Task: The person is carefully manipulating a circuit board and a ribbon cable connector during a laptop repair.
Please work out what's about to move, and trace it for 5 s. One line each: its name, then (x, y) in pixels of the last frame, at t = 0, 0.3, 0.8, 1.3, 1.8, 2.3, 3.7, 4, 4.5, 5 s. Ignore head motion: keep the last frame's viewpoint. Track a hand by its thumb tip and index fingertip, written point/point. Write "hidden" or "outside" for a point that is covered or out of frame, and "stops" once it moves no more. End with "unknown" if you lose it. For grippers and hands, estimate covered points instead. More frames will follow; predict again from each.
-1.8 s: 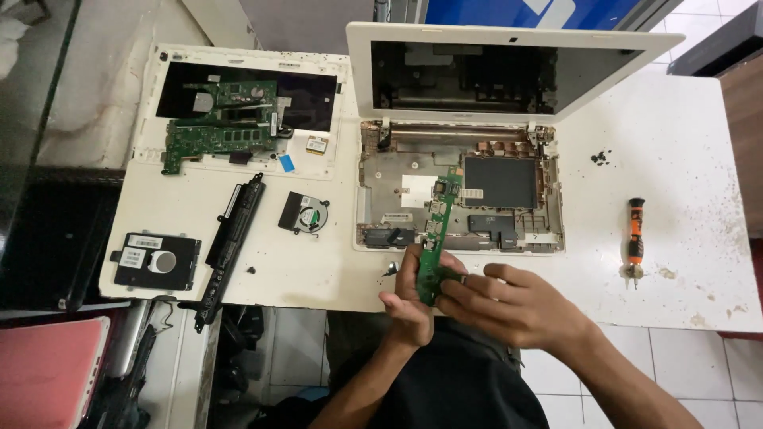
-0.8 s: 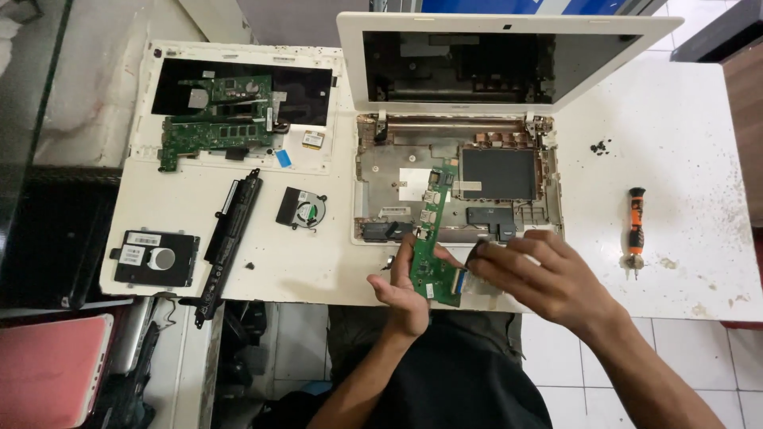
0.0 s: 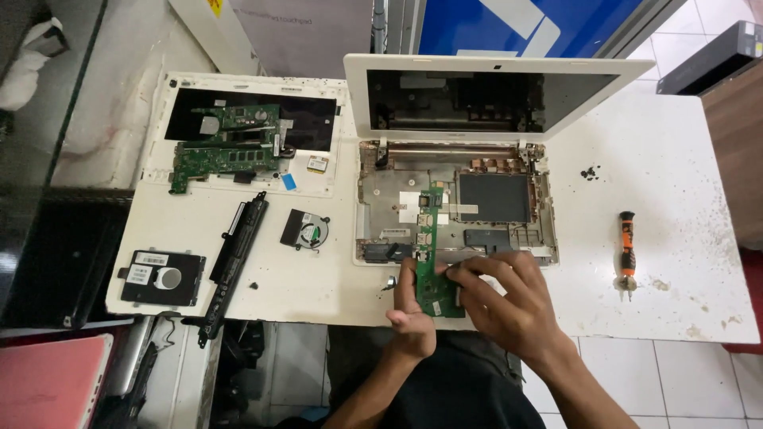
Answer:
small black cleaning sponge: (454, 271) (452, 270) (428, 301) (429, 294) hidden hidden (475, 295) (467, 289) (469, 282) (498, 291)
left hand: (387, 318)/(439, 266) (394, 329)/(431, 272) (393, 337)/(444, 282) (380, 336)/(445, 283) (377, 337)/(439, 283) (377, 327)/(440, 283) (453, 286)/(446, 282) (449, 284)/(445, 280) (446, 283)/(443, 280) (434, 274)/(445, 271)
right hand: (464, 278)/(455, 272) (460, 274)/(455, 265) (428, 313)/(425, 307) (439, 335)/(425, 314) (443, 339)/(440, 328) (453, 348)/(444, 337) (492, 305)/(497, 295) (474, 301)/(482, 290) (470, 297)/(494, 275) (497, 293)/(517, 294)

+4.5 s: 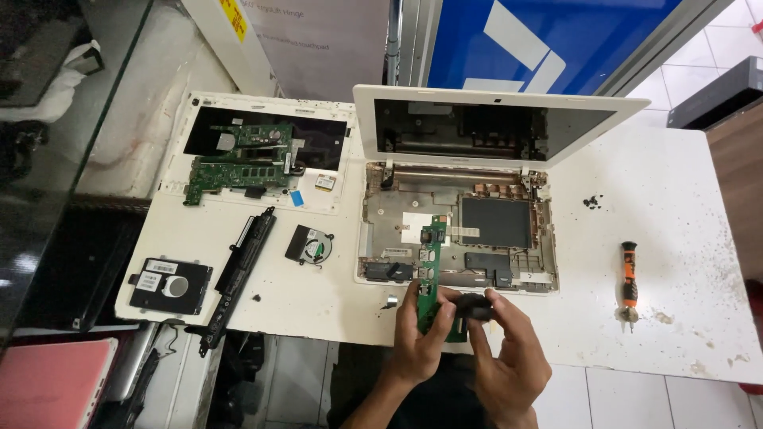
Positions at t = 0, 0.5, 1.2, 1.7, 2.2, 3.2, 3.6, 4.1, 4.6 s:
narrow green circuit board with ports and ribbon cable: (429, 286) (424, 278) (442, 279) (434, 267) (440, 267) (445, 266) (451, 259) (447, 267) (440, 263)
small black cleaning sponge: (473, 307) (501, 318) (473, 273) (464, 277) (465, 266) (469, 271) (453, 275) (457, 295) (454, 323)
left hand: (450, 307)/(447, 304) (438, 298)/(449, 295) (451, 310)/(457, 309) (462, 308)/(463, 277) (465, 308)/(457, 259) (475, 321)/(470, 283) (481, 331)/(477, 285) (484, 354)/(475, 288) (438, 306)/(470, 280)
right hand: (473, 322)/(498, 302) (501, 320)/(520, 322) (478, 287)/(464, 281) (454, 305)/(449, 291) (457, 292)/(451, 278) (461, 297)/(456, 288) (455, 303)/(448, 303) (459, 343)/(450, 323) (461, 356)/(453, 334)

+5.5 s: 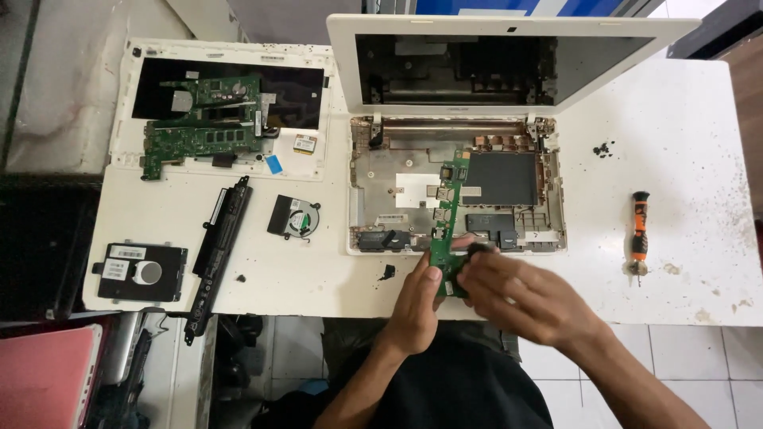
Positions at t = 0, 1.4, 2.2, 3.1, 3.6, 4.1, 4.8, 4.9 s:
narrow green circuit board with ports and ribbon cable: (445, 230) (442, 216) (446, 223) (443, 160) (431, 145) (438, 152) (439, 144) (441, 154)
small black cleaning sponge: (473, 256) (437, 253) (470, 225) (483, 132) (442, 137) (454, 146) (449, 144) (467, 130)
left hand: (436, 268)/(471, 240) (460, 284)/(456, 298) (458, 266)/(467, 245) (473, 199)/(485, 187) (456, 207)/(462, 218) (469, 198)/(458, 224) (462, 198)/(456, 217) (473, 185)/(469, 198)
right hand: (466, 293)/(464, 277) (448, 287)/(433, 266) (467, 248)/(465, 238) (484, 149)/(481, 145) (437, 160)/(431, 157) (452, 171)/(451, 168) (447, 176)/(434, 163) (456, 165)/(450, 148)

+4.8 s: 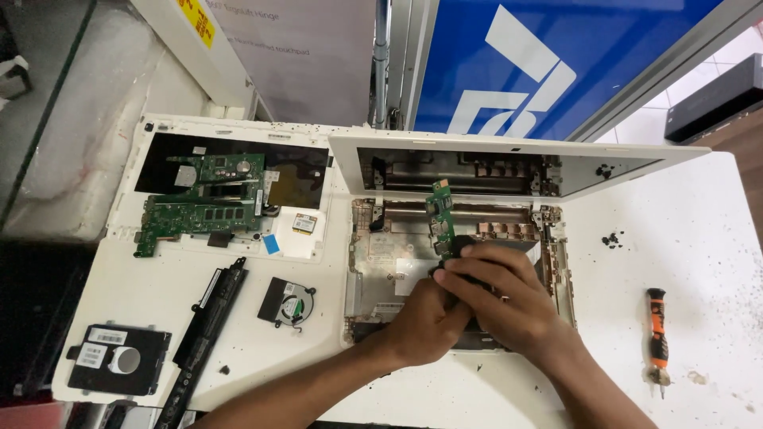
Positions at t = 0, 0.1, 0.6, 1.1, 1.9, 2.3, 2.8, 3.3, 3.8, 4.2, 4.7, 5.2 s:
narrow green circuit board with ports and ribbon cable: (445, 241) (446, 252) (449, 250) (448, 252) (451, 257) (451, 252) (449, 255) (450, 247) (446, 252) (449, 255) (445, 251) (442, 250)
small black cleaning sponge: (455, 255) (473, 239) (478, 238) (474, 238) (486, 238) (472, 247) (470, 248) (461, 261) (484, 237) (487, 234) (477, 247) (461, 260)
left hand: (468, 299)/(462, 321) (480, 289)/(475, 302) (481, 288)/(472, 305) (481, 292)/(467, 308) (478, 286)/(483, 299) (475, 292)/(477, 305) (481, 294)/(465, 308) (477, 301)/(472, 306) (479, 289)/(474, 298) (477, 292)/(482, 296) (467, 292)/(476, 293) (468, 292)/(479, 290)
right hand: (452, 288)/(440, 274) (462, 273)/(456, 257) (472, 267)/(465, 254) (463, 267)/(461, 255) (479, 249)/(473, 251) (464, 261)/(461, 263) (477, 275)/(467, 272) (464, 293)/(459, 283) (478, 266)/(479, 258) (487, 258)/(480, 258) (472, 270)/(469, 270) (458, 295)/(453, 294)

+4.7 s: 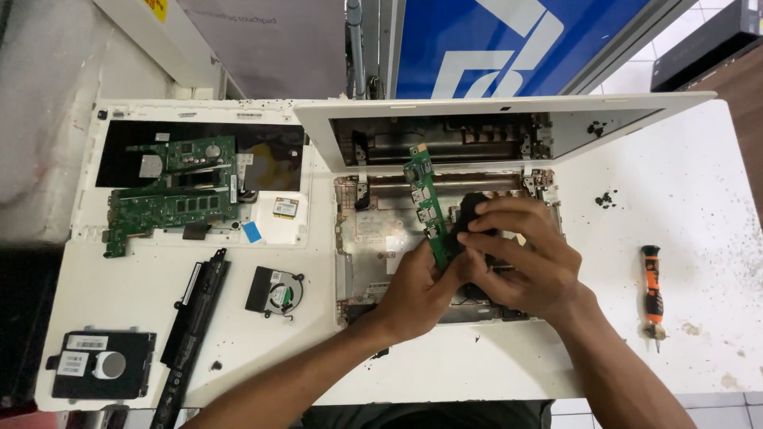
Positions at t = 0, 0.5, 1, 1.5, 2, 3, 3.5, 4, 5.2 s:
narrow green circuit board with ports and ribbon cable: (435, 223) (432, 222) (436, 222) (440, 224) (450, 242) (450, 244) (448, 244) (450, 241) (447, 237)
small black cleaning sponge: (467, 217) (451, 232) (469, 208) (460, 231) (488, 215) (479, 226) (478, 212) (480, 224) (483, 212)
left hand: (460, 264)/(469, 264) (461, 264)/(472, 260) (471, 260)/(473, 260) (474, 278)/(439, 306) (480, 275)/(483, 278) (478, 275)/(459, 297) (477, 279)/(460, 301) (478, 273)/(459, 295) (471, 271)/(475, 282)
right hand: (464, 241)/(461, 241) (451, 269)/(446, 268) (466, 232)/(465, 222) (451, 255)/(455, 247) (485, 235)/(492, 234) (488, 234)/(482, 240) (458, 235)/(462, 233) (472, 239)/(474, 242) (474, 225)/(468, 225)

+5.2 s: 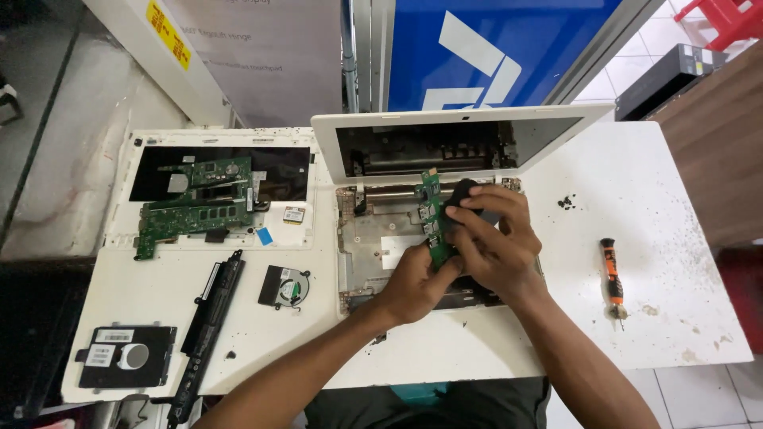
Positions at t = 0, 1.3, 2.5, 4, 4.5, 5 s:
small black cleaning sponge: (460, 200) (458, 190) (445, 207) (459, 203) (448, 207) (458, 202)
left hand: (457, 261)/(461, 270) (459, 258)/(434, 292) (456, 256)/(430, 291) (456, 252)/(447, 276) (456, 251)/(449, 282) (453, 249)/(438, 288)
right hand: (454, 212)/(449, 210) (459, 204)/(448, 201) (446, 226)/(436, 221) (457, 220)/(456, 215) (448, 223)/(442, 216) (459, 217)/(459, 214)

